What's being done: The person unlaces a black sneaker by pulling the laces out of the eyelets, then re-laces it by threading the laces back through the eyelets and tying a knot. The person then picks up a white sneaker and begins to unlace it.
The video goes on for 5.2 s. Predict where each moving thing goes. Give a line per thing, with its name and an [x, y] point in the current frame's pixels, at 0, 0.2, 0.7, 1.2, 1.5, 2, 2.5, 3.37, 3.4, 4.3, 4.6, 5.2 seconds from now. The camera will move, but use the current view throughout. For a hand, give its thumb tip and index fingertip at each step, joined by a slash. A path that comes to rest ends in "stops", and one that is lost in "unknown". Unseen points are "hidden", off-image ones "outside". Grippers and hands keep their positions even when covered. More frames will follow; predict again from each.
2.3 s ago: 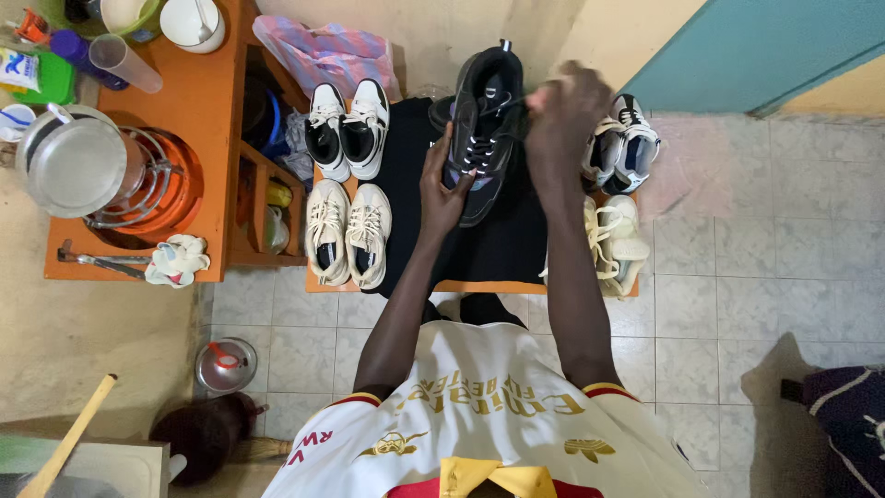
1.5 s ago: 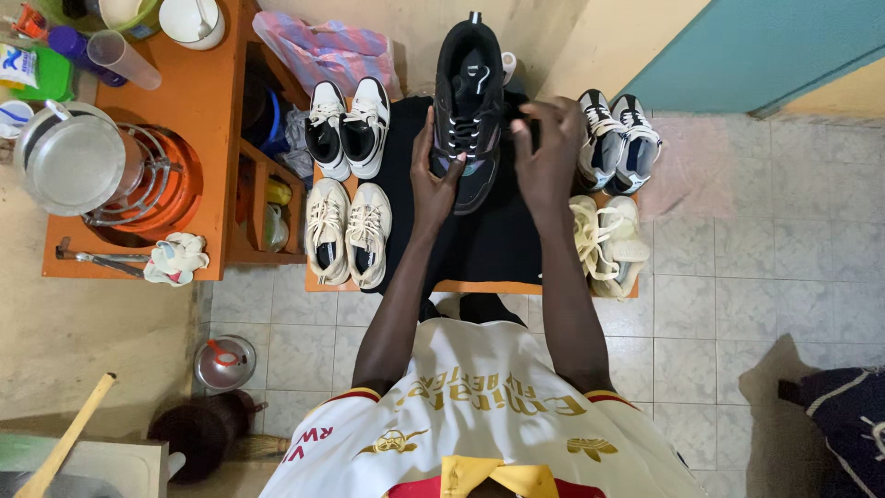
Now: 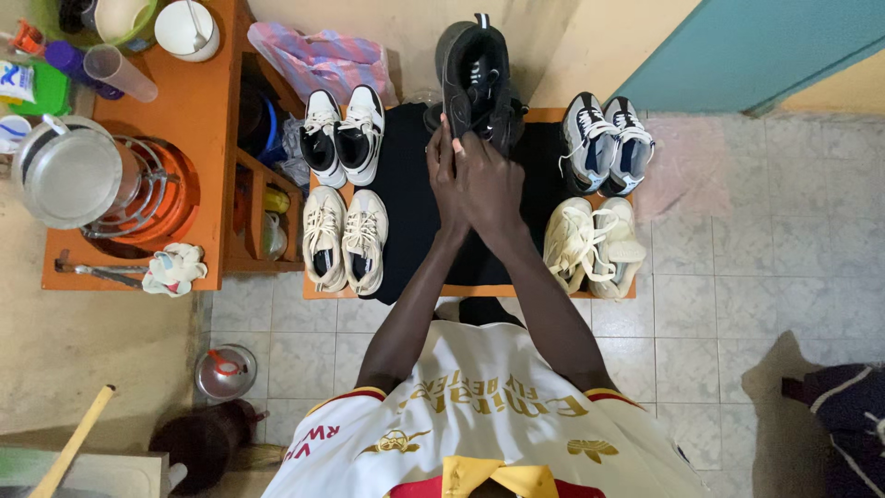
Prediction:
black sneaker: [477, 97] [474, 93] [482, 103] [475, 108] [475, 118] [480, 116] [494, 129] [514, 147] [514, 147] [518, 151] [516, 149] [506, 161]
black shoelace: [473, 127] [480, 129] [491, 144] [464, 161] [488, 145] [483, 145] [502, 145] [513, 166] [512, 167] [514, 166] [507, 160] [496, 169]
left hand: [473, 150]/[443, 117] [477, 157]/[445, 121] [475, 169]/[457, 132] [479, 160]/[450, 123] [476, 162]/[443, 126] [480, 169]/[460, 133] [487, 172]/[459, 126] [501, 145]/[504, 125] [507, 143]/[514, 130] [498, 101]/[507, 87] [473, 109]/[464, 88] [481, 138]/[474, 128]
right hand: [457, 144]/[465, 155] [479, 136]/[491, 151] [495, 122]/[496, 151] [433, 217]/[435, 216] [504, 134]/[506, 127] [487, 131]/[489, 129] [526, 123]/[533, 107] [556, 134]/[525, 122] [555, 135]/[524, 124] [555, 144]/[526, 132] [555, 141]/[525, 132] [546, 148]/[516, 141]

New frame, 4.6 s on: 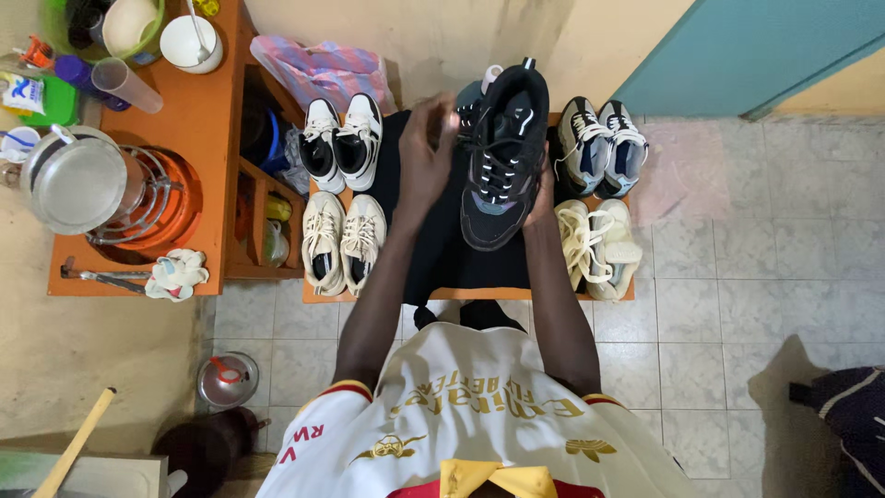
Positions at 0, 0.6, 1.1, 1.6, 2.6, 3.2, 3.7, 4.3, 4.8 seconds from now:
black sneaker: [506, 155] [497, 167] [492, 171] [494, 167] [491, 162] [492, 158] [498, 147] stops
black shoelace: [494, 163] [485, 173] [480, 178] [482, 178] [481, 178] [480, 172] [483, 164] [484, 162] [486, 171]
left hand: [459, 114]/[451, 95] [469, 143]/[462, 134] [454, 124]/[453, 125] [474, 176]/[478, 161] [473, 178]/[472, 166] [454, 168]/[467, 145] [485, 166]/[476, 165] [476, 149]/[465, 158] [485, 176]/[475, 187]
right hand: [544, 146]/[515, 138] [535, 154]/[506, 147] [529, 158]/[507, 147] [532, 153]/[507, 142] [528, 148]/[501, 140] [530, 148]/[504, 137] [532, 144]/[508, 130] [536, 144]/[511, 130] [541, 144]/[513, 127]

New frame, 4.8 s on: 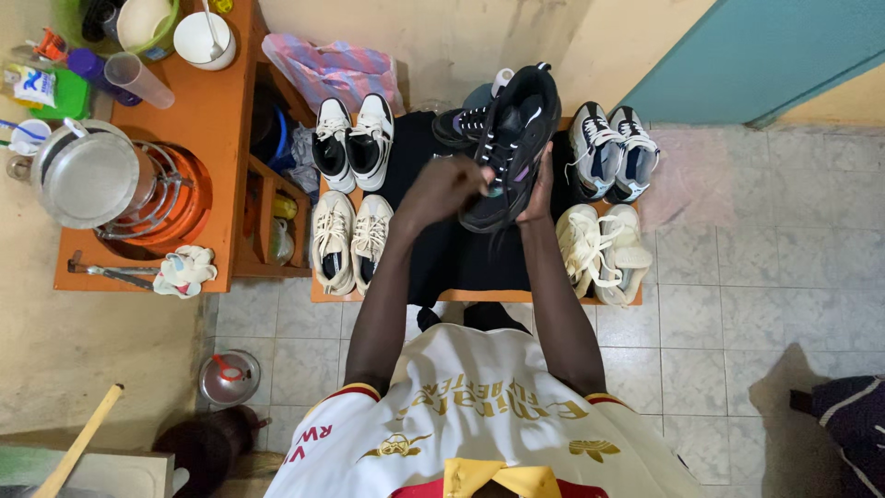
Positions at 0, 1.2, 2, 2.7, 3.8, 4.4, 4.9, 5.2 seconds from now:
black shoelace: [496, 172] [487, 165] [490, 162] [494, 161] [506, 166] [502, 163] [507, 154] [509, 152]
left hand: [495, 176]/[485, 187] [473, 145]/[472, 140] [471, 150]/[465, 121] [449, 130]/[429, 97] [503, 154]/[496, 144] [487, 166]/[462, 135] [482, 167]/[437, 150] [459, 167]/[450, 166]
right hand: [551, 146]/[522, 128] [544, 141]/[514, 129] [548, 138]/[521, 129] [555, 143]/[529, 130] [550, 143]/[528, 132] [554, 142]/[532, 127] [559, 139]/[537, 123] [562, 136]/[538, 121]

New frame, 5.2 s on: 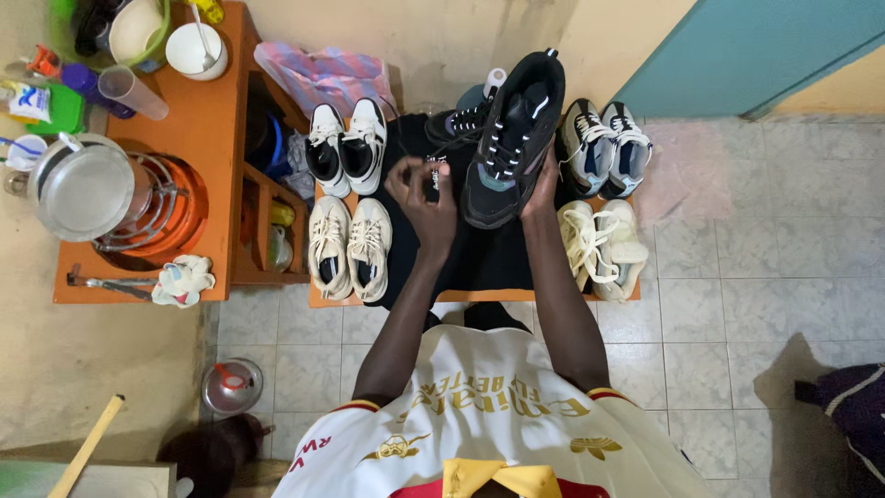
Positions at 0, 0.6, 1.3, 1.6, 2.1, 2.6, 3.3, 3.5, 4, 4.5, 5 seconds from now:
black sneaker: [513, 138] [514, 136] [496, 129] [491, 121] [482, 115] [461, 112] [457, 111] [429, 109] [440, 110] [449, 106] [440, 108]
black shoelace: [501, 152] [505, 153] [492, 150] [478, 143] [483, 145] [498, 140] [479, 137] [496, 138] [468, 161] [459, 143] [453, 152]
left hand: [450, 169]/[441, 169] [451, 159]/[505, 169] [448, 160]/[490, 163] [445, 157]/[480, 156] [436, 153]/[474, 155] [421, 152]/[469, 146] [419, 155]/[463, 147] [397, 152]/[448, 141] [406, 153]/[447, 144] [416, 158]/[444, 149] [412, 155]/[446, 152]
right hand: [552, 134]/[528, 120] [551, 131]/[522, 120] [524, 148]/[542, 135] [481, 145]/[491, 142] [471, 160]/[501, 136] [557, 140]/[543, 143] [504, 143]/[513, 146] [609, 135]/[606, 134] [484, 161]/[496, 158] [442, 147]/[458, 137] [449, 183]/[463, 168]

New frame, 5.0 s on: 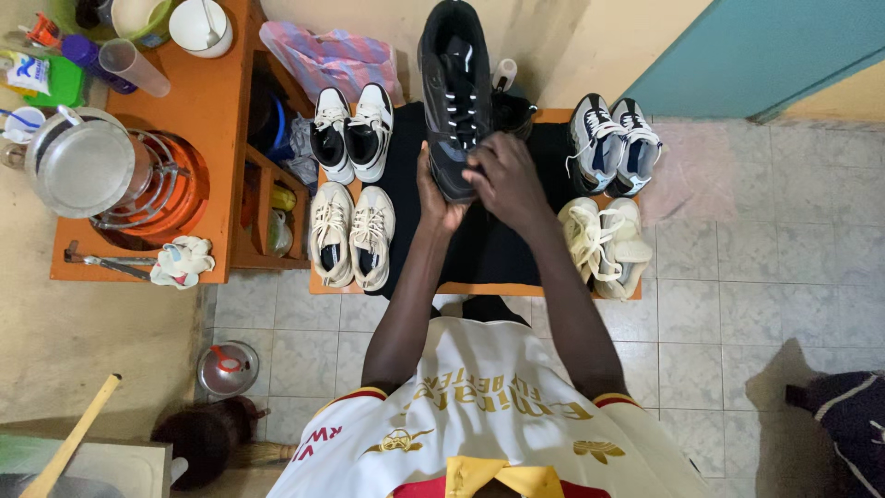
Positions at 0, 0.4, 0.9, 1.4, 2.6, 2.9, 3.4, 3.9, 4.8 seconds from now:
black sneaker: [455, 97] [475, 99] [477, 98] [471, 86] [466, 82] [448, 86] [468, 85] [477, 83] [437, 86]
black shoelace: [469, 142] [479, 133] [477, 153] [471, 164] [473, 127] [465, 218] [483, 140] [482, 129] [476, 192]
left hand: [424, 144]/[459, 142] [440, 146]/[469, 142] [438, 143]/[469, 137] [432, 129]/[470, 125] [430, 130]/[460, 124] [416, 130]/[466, 120] [431, 132]/[465, 124] [436, 135]/[468, 130] [411, 127]/[453, 114]
right hand: [462, 174]/[477, 160] [468, 139]/[465, 146] [464, 188]/[470, 187] [455, 237]/[457, 219] [457, 168]/[461, 160] [454, 292]/[459, 289] [480, 161]/[491, 155] [474, 143]/[479, 137] [490, 175]/[521, 182]

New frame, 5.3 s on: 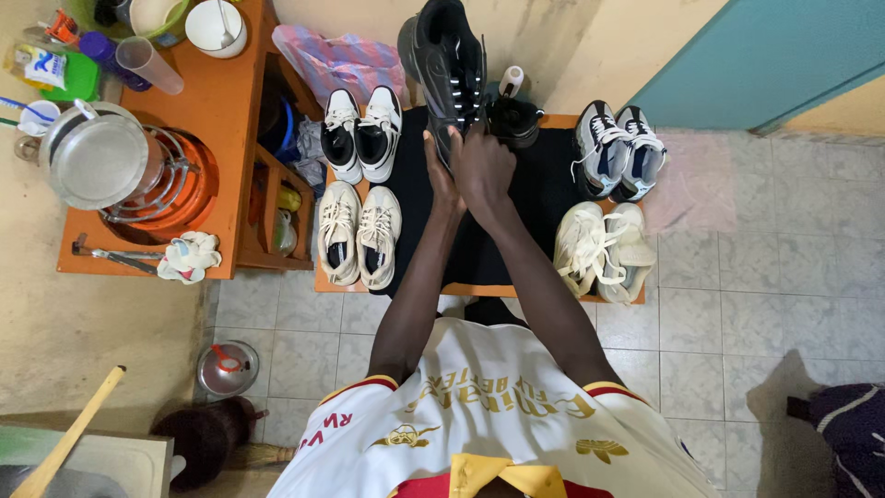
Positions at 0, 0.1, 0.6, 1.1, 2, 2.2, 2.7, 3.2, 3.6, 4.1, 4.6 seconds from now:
black sneaker: [448, 80] [448, 82] [426, 94] [460, 112] [493, 167] [490, 167] [484, 162] stops
black shoelace: [473, 122] [473, 123] [467, 267] [529, 138] [522, 225] [522, 225] [522, 225] [524, 189] [483, 190] [488, 199] [464, 189]
left hand: [425, 139]/[455, 129] [425, 139]/[453, 131] [406, 136]/[440, 122] [416, 139]/[459, 141] [448, 162]/[446, 164] [454, 164]/[445, 166] [448, 184]/[435, 181] [520, 205]/[525, 211] [451, 165]/[465, 164] [463, 153]/[472, 156] [427, 153]/[437, 156]
right hand: [452, 132]/[472, 141] [456, 132]/[467, 145] [445, 247]/[459, 248] [555, 109]/[545, 135] [535, 171]/[544, 177] [528, 169]/[536, 173] [522, 154]/[528, 173] [540, 122]/[531, 137] [515, 179]/[511, 184] [491, 195]/[498, 184] [495, 194]/[494, 211]

